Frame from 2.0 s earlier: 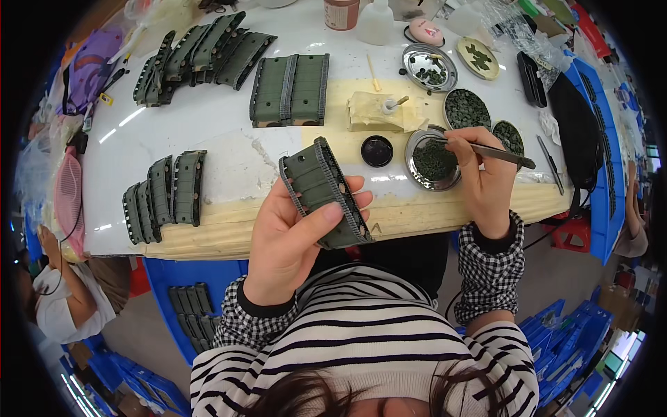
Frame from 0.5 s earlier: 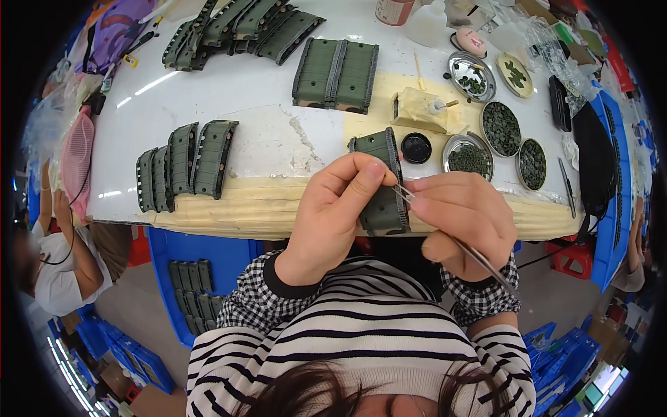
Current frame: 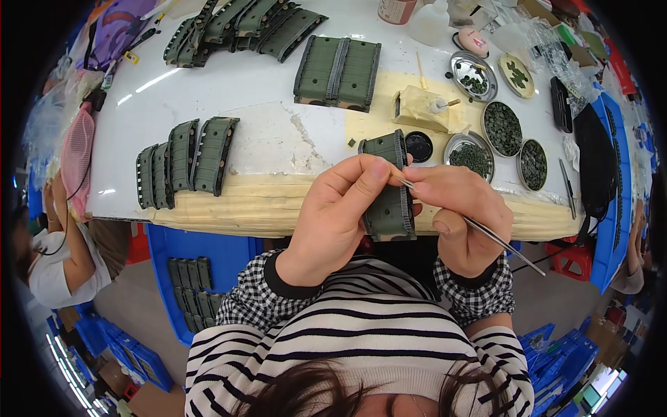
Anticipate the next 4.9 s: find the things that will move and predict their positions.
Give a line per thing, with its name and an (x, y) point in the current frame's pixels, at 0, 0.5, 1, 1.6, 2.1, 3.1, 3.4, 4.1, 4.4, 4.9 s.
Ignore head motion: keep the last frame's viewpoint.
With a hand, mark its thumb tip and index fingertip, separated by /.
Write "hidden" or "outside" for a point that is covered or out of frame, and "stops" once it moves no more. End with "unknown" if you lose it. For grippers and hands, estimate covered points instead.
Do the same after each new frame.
green camouflage model tank hull: (388, 190) (388, 190) (388, 189) (349, 179) (337, 176) (344, 176) stops
metal tweezers: (474, 226) (466, 238) (466, 239) (483, 175) (476, 171) (485, 212) (482, 212) (472, 224) (470, 235) (464, 246)
left hand: (374, 161)/(399, 173) (373, 161)/(396, 173) (376, 162)/(397, 177) (349, 180)/(357, 132) (324, 169)/(329, 130) (333, 169)/(338, 138) (333, 171)/(338, 138) (338, 170)/(342, 139) (336, 173)/(342, 137) (334, 177)/(340, 136)
right hand: (411, 220)/(419, 186) (405, 233)/(411, 193) (403, 227)/(410, 193) (447, 156)/(441, 153) (437, 154)/(435, 147) (437, 202)/(423, 188) (430, 200)/(420, 189) (425, 207)/(417, 193) (419, 220)/(417, 202) (412, 231)/(417, 211)

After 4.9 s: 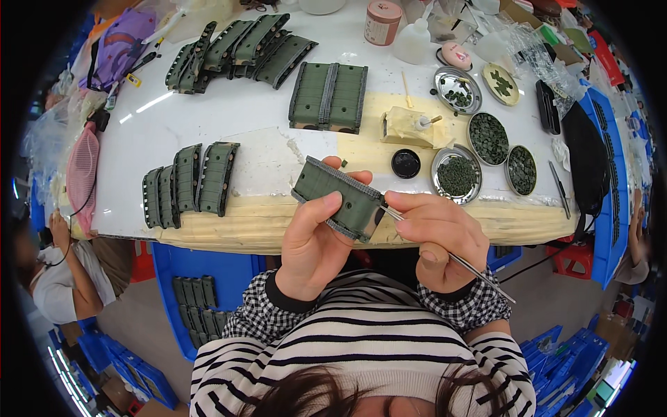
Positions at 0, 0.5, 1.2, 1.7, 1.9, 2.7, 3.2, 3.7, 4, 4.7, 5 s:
green camouflage model tank hull: (340, 198) (341, 199) (343, 199) (310, 165) (308, 162) (339, 184) (337, 190) stops
metal tweezers: (449, 253) (447, 261) (452, 258) (481, 254) (479, 254) (437, 266) (477, 220) (475, 220) (475, 220) (468, 228) (458, 255)
right hand: (401, 242)/(403, 224) (401, 246)/(403, 225) (414, 261)/(411, 228) (482, 273)/(441, 230) (473, 270)/(436, 229) (388, 271)/(396, 227) (450, 208)/(420, 199) (446, 206)/(420, 197) (439, 205)/(419, 199) (430, 209)/(414, 202) (424, 246)/(411, 223)

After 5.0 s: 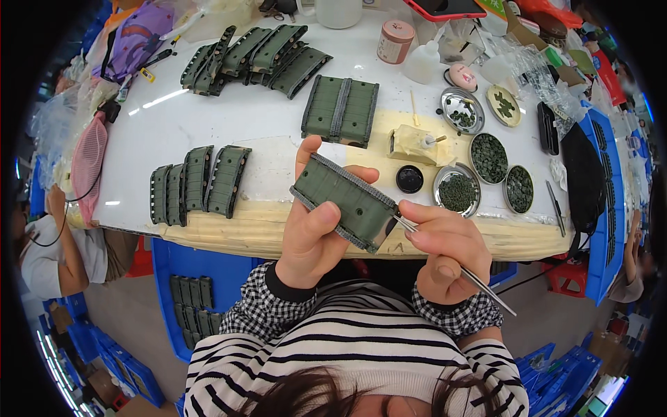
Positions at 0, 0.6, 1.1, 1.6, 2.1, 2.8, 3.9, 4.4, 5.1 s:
green camouflage model tank hull: (344, 203) (347, 205) (347, 206) (340, 205) (348, 197) (391, 214) (384, 214) (384, 214) (339, 191)
metal tweezers: (455, 265) (451, 273) (451, 277) (507, 245) (493, 187) (476, 213) (426, 286) (424, 285) (464, 195)
left hand: (329, 207)/(315, 136) (331, 214)/(319, 138) (331, 219)/(314, 144) (328, 210)/(317, 138) (353, 199)/(354, 164) (387, 203)/(395, 224) (378, 199)/(386, 222) (377, 199)/(387, 221) (343, 204)/(339, 150)
right hand: (425, 255)/(414, 234) (411, 265)/(410, 239) (416, 264)/(412, 239) (492, 234)/(466, 217) (469, 175)/(465, 174) (441, 210)/(419, 212) (382, 275)/(397, 238) (381, 273)/(395, 238) (430, 180)/(425, 178)

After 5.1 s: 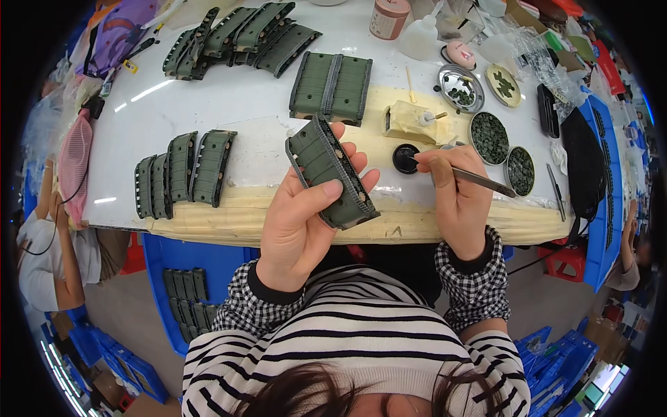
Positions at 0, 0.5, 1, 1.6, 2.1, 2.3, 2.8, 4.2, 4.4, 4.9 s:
green camouflage model tank hull: (331, 173) (316, 177) (331, 171) (332, 174) (331, 173) (332, 173) (334, 173) (347, 167) (335, 168) (366, 178)
metal tweezers: (466, 176) (460, 175) (462, 244) (452, 238) (449, 235) (448, 237) (450, 243) (424, 293) (448, 270) (435, 203)
left hand: (336, 187)/(330, 128) (320, 178)/(322, 142) (315, 161)/(334, 137) (324, 166)/(335, 140) (324, 163)/(335, 139) (325, 163)/(336, 139) (325, 164)/(339, 139) (296, 151)/(352, 115) (261, 149)/(339, 122) (307, 152)/(387, 169)
right hand: (430, 160)/(424, 158) (424, 160)/(420, 159) (425, 238)/(406, 219) (403, 229)/(390, 212) (399, 222)/(390, 209) (397, 225)/(390, 210) (395, 234)/(389, 214) (376, 302)/(380, 256) (391, 286)/(406, 254) (373, 188)/(412, 180)

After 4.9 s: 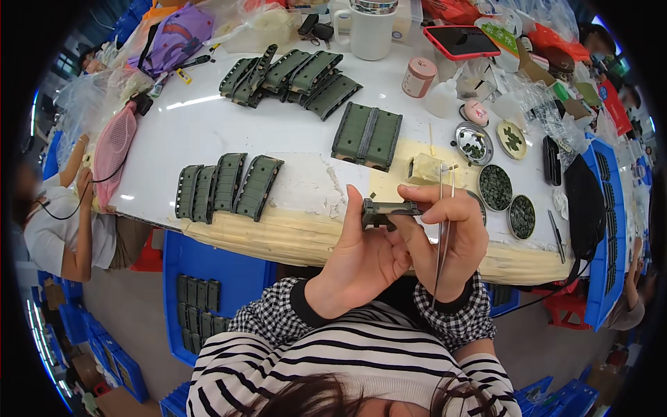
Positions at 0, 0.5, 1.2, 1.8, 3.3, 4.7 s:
green camouflage model tank hull: (391, 213) (391, 210) (390, 274) (379, 230) (390, 232) (392, 230)
metal tweezers: (443, 235) (444, 225) (519, 257) (494, 202) (459, 271) (428, 263)
left hand: (346, 187)/(407, 209) (345, 189)/(412, 216) (369, 295)/(407, 270) (389, 236)/(391, 208) (399, 227)/(412, 227) (390, 241)/(377, 180)
right hand: (396, 221)/(427, 215) (397, 211)/(425, 205) (518, 238)/(494, 210) (497, 191)/(497, 186) (420, 231)/(414, 214) (421, 216)/(425, 204)

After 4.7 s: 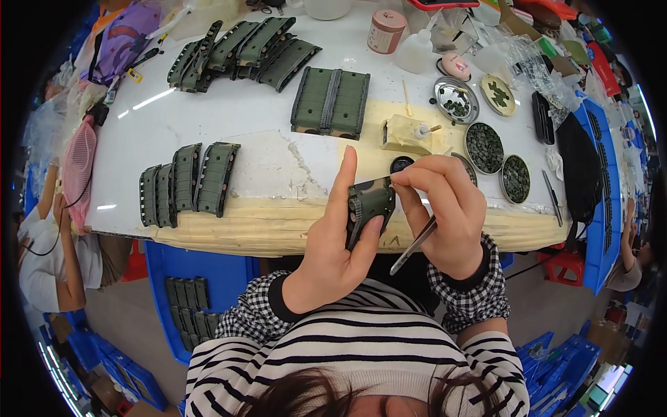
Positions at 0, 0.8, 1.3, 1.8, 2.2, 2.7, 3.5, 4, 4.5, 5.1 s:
green camouflage model tank hull: (369, 208) (368, 211) (366, 216) (371, 220) (365, 222) (365, 222) (378, 217) (377, 220) (385, 215) (384, 215)
metal tweezers: (415, 244) (423, 260) (544, 196) (527, 183) (523, 184) (523, 186) (447, 247) (405, 278) (425, 277) (487, 244)
left hand: (369, 220)/(344, 152) (369, 222)/(353, 156) (376, 219)/(365, 158) (381, 224)/(369, 163) (376, 223)/(367, 164) (375, 223)/(367, 164) (380, 229)/(370, 163) (378, 239)/(366, 170) (381, 240)/(377, 174) (384, 231)/(382, 166)
right hand: (401, 188)/(405, 175) (396, 208)/(403, 185) (534, 180)/(538, 175) (516, 180)/(519, 175) (517, 180)/(519, 176) (521, 184)/(521, 177) (399, 212)/(404, 197) (384, 215)/(387, 195) (385, 226)/(388, 202) (425, 195)/(438, 165)

